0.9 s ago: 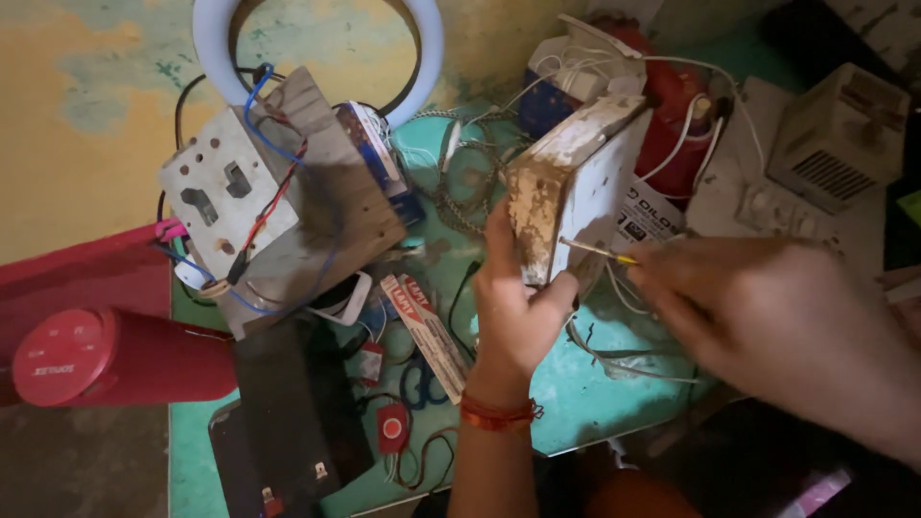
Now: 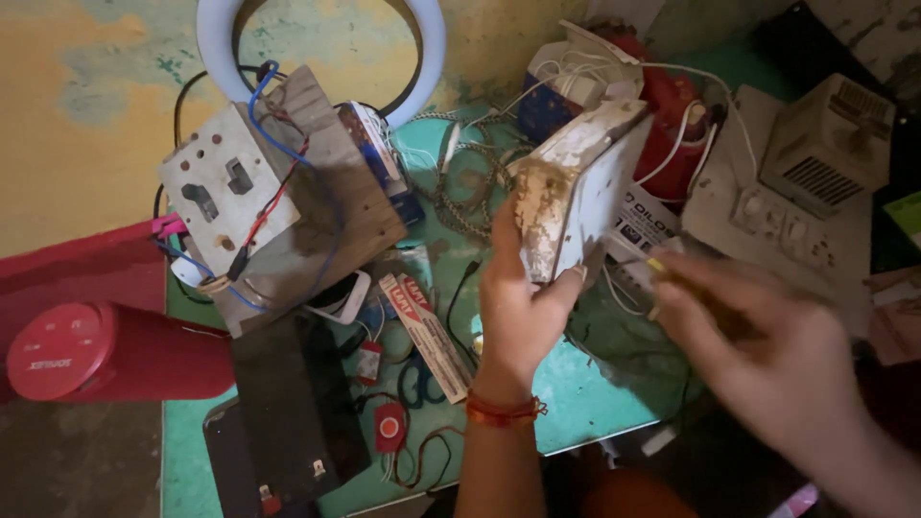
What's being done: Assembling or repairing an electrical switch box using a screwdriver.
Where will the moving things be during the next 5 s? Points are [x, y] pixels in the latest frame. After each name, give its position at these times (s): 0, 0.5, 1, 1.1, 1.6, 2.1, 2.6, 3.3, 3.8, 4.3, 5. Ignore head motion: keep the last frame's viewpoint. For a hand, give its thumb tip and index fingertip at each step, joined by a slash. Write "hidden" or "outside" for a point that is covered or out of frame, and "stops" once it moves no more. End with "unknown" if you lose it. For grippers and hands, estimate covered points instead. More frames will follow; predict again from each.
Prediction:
yellow-handled screwdriver: [658, 266] [622, 286] [601, 288] [599, 290] [614, 277] [621, 268] [605, 249] [617, 257] [619, 261] [626, 260] [631, 257]
right hand: [670, 298]/[663, 261] [636, 319]/[643, 286] [618, 319]/[625, 286] [618, 321]/[624, 287] [650, 289]/[600, 281] [644, 288]/[615, 277] [690, 266]/[627, 243] [650, 269]/[623, 258] [656, 277]/[643, 274] [645, 286]/[626, 270] [653, 287]/[641, 271]

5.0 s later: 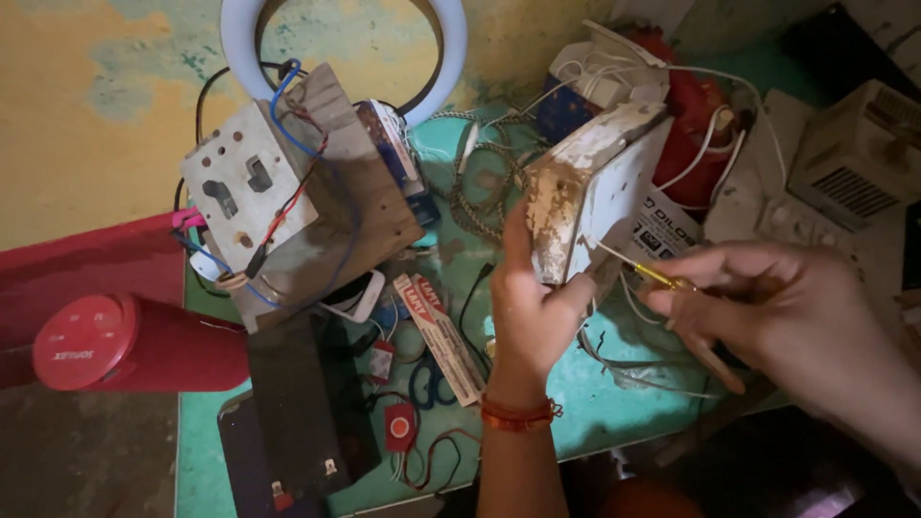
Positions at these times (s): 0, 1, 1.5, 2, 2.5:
yellow-handled screwdriver: [648, 272] [634, 279] [629, 281] stops
right hand: [670, 303]/[657, 287] [646, 302]/[635, 291] stops

